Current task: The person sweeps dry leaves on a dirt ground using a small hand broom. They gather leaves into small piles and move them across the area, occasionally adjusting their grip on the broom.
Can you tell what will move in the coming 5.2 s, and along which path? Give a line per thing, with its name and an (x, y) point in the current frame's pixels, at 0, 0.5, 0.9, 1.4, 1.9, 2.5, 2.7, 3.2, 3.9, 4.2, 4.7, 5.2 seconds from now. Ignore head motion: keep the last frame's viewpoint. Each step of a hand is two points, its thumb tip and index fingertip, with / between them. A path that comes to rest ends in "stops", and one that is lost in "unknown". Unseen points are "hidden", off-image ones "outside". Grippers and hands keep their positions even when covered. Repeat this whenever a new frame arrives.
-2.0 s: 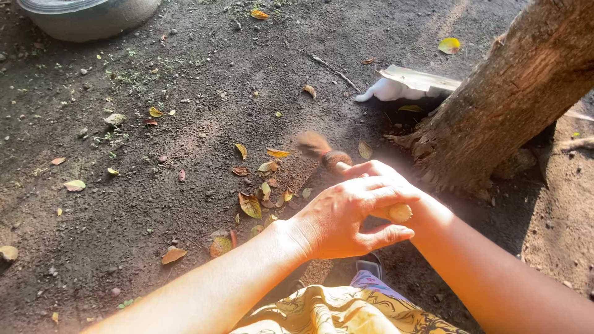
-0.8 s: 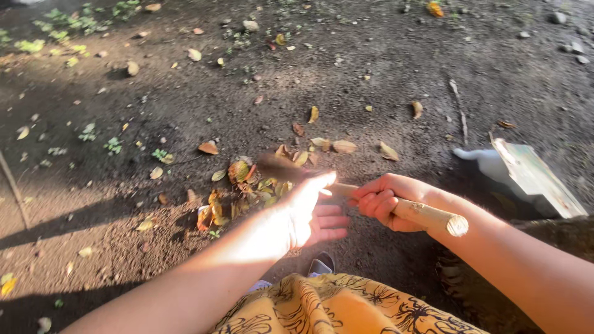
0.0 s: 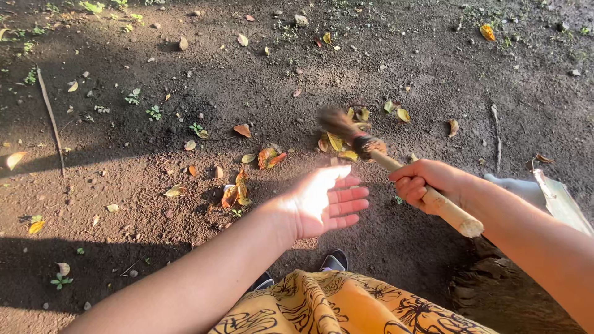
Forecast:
hand broom with wooden handle: (385, 161) (289, 221) (314, 183) (361, 205) (408, 181) (465, 192) (454, 178) (422, 217) (378, 194) (296, 225) (297, 167) (210, 175)
pile of dry leaves: (311, 153) (315, 160) (310, 149) (324, 144) (328, 137) (345, 144) (346, 144) (356, 159) (348, 164) (338, 167) (290, 146) (266, 129)
left hand: (347, 167)/(358, 182) (282, 184)/(295, 195) (294, 185)/(306, 197) (330, 183)/(339, 194) (346, 182)/(354, 195) (372, 173)/(378, 186) (375, 175)/(380, 188) (362, 179)/(369, 190) (339, 186)/(346, 196) (271, 184)/(280, 188) (219, 184)/(230, 191) (193, 167)/(207, 176)
right hand: (395, 174)/(400, 177) (295, 210)/(301, 212) (328, 188)/(326, 190) (392, 193)/(382, 212) (432, 190)/(427, 195) (512, 175)/(489, 197) (469, 181)/(473, 184) (477, 205)/(456, 228) (400, 200)/(396, 208) (304, 216)/(304, 226) (314, 155)/(309, 168) (223, 170)/(225, 175)

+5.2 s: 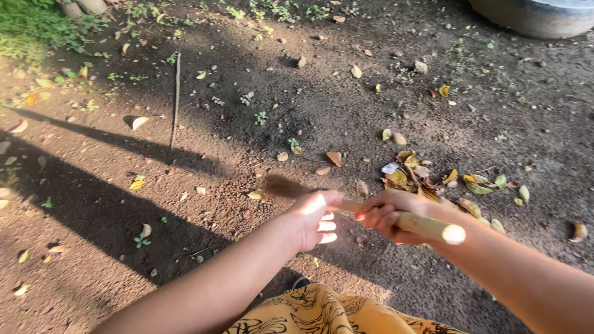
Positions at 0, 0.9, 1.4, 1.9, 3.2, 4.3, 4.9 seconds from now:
hand broom with wooden handle: (351, 206) (374, 166) (324, 179) (359, 144) (450, 162) (428, 114) (350, 89)
pile of dry leaves: (427, 181) (403, 154) (414, 156) (423, 136) (440, 132) (422, 108) (424, 86)
left hand: (339, 194)/(344, 205) (318, 175)/(325, 182) (314, 157)/(321, 166) (344, 149)/(347, 161) (405, 133)/(401, 147) (370, 76)/(370, 91) (356, 77)/(355, 93)
right hand: (364, 205)/(367, 211) (383, 174)/(382, 175) (333, 170)/(333, 177) (366, 152)/(367, 154) (484, 162)/(466, 170) (448, 106)/(431, 117) (362, 89)/(361, 92)

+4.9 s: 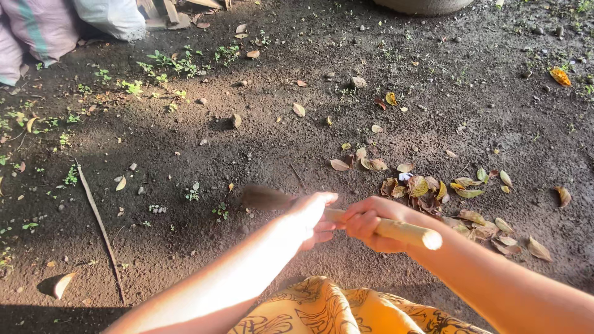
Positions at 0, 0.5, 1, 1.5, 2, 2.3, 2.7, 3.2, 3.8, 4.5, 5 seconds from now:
hand broom with wooden handle: (334, 215) (360, 186) (290, 176) (337, 149) (377, 144) (410, 155) (398, 121) (308, 127) (317, 81) (325, 87) (301, 54)
pile of dry leaves: (432, 197) (419, 180) (419, 173) (419, 173) (419, 173) (425, 179) (408, 171) (398, 160) stops
left hand: (334, 196)/(335, 204) (325, 192)/(329, 200) (294, 178)/(297, 188) (295, 155)/(296, 168) (342, 139)/(342, 153) (346, 128)/(348, 142) (335, 126)/(338, 141) (306, 107)/(306, 123) (284, 84)/(288, 102) (275, 70)/(283, 90) (287, 57)/(293, 76)
right hand: (349, 211)/(350, 217) (370, 191)/(375, 193) (299, 175)/(306, 175) (354, 144)/(347, 151) (403, 145)/(392, 153) (443, 146)/(423, 159) (403, 133)/(404, 135) (324, 120)/(317, 130) (323, 87)/(325, 88) (341, 80)/(334, 87) (316, 53)/(311, 58)

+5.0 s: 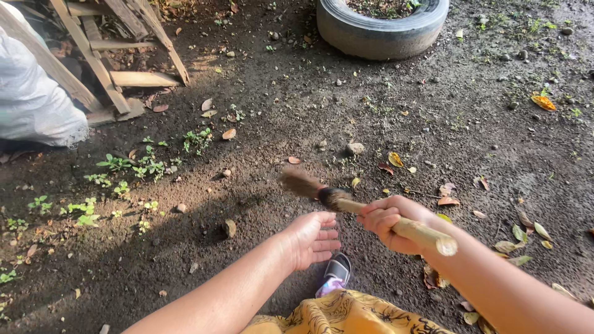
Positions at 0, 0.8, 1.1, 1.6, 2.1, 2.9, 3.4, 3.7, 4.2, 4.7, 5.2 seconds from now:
hand broom with wooden handle: (349, 206) (446, 188) (406, 190) (439, 209) (348, 176) (314, 128) (285, 132) (267, 105) (212, 103) (285, 65) (204, 65)
left hand: (332, 214)/(337, 225) (359, 177)/(359, 190) (363, 178)/(364, 193) (371, 186)/(372, 200) (336, 171)/(333, 183) (279, 138)/(285, 154) (259, 124)/(267, 139) (244, 117)/(253, 132) (220, 100)/(233, 114) (251, 72)/(261, 88) (219, 72)/(227, 93)
right hand: (371, 206)/(364, 210) (448, 199)/(451, 201) (439, 197)/(424, 201) (458, 217)/(452, 219) (366, 186)/(361, 190) (313, 139)/(319, 141) (299, 127)/(295, 137) (266, 114)/(273, 115) (220, 100)/(222, 100) (287, 66)/(289, 71) (214, 61)/(215, 61)

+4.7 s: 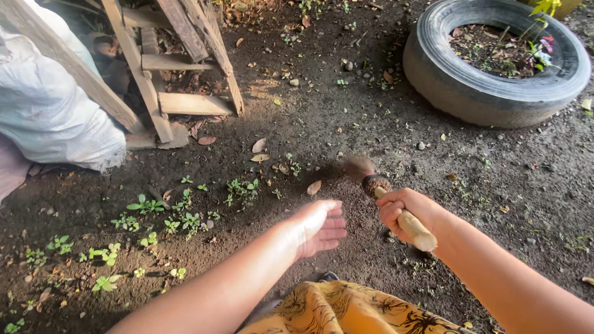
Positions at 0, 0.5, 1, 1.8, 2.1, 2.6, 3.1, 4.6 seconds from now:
hand broom with wooden handle: (381, 193) (279, 186) (307, 169) (215, 138) (252, 141) (224, 132) (235, 133) (281, 177)
left hand: (338, 203)/(342, 214) (291, 182)/(293, 197) (273, 166)/(280, 180) (213, 143)/(219, 155) (213, 146)/(219, 161) (231, 130)/(240, 147) (208, 143)/(213, 156) (282, 158)/(286, 177)
right hand: (385, 198)/(384, 201) (292, 182)/(294, 184) (324, 167)/(317, 174) (223, 136)/(225, 138) (262, 137)/(260, 143) (230, 137)/(231, 140) (243, 131)/(243, 135) (301, 178)/(290, 185)

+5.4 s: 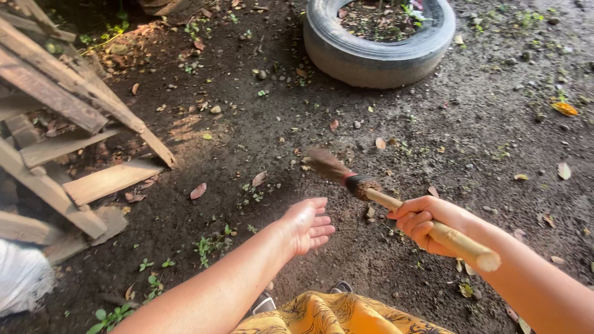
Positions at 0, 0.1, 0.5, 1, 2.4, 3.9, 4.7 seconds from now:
hand broom with wooden handle: (381, 199) (376, 205) (402, 194) (329, 181) (297, 182) (440, 182) (433, 165)
left hand: (324, 200)/(324, 211) (327, 198)/(327, 209) (333, 193)/(334, 205) (313, 185)/(312, 194) (287, 172)/(285, 186) (343, 171)/(337, 185) (361, 163)/(358, 179)
right hand: (398, 211)/(391, 214) (402, 208)/(391, 213) (422, 191)/(414, 194) (346, 186)/(342, 192) (323, 189)/(314, 196) (458, 188)/(451, 190) (451, 167)/(442, 169)

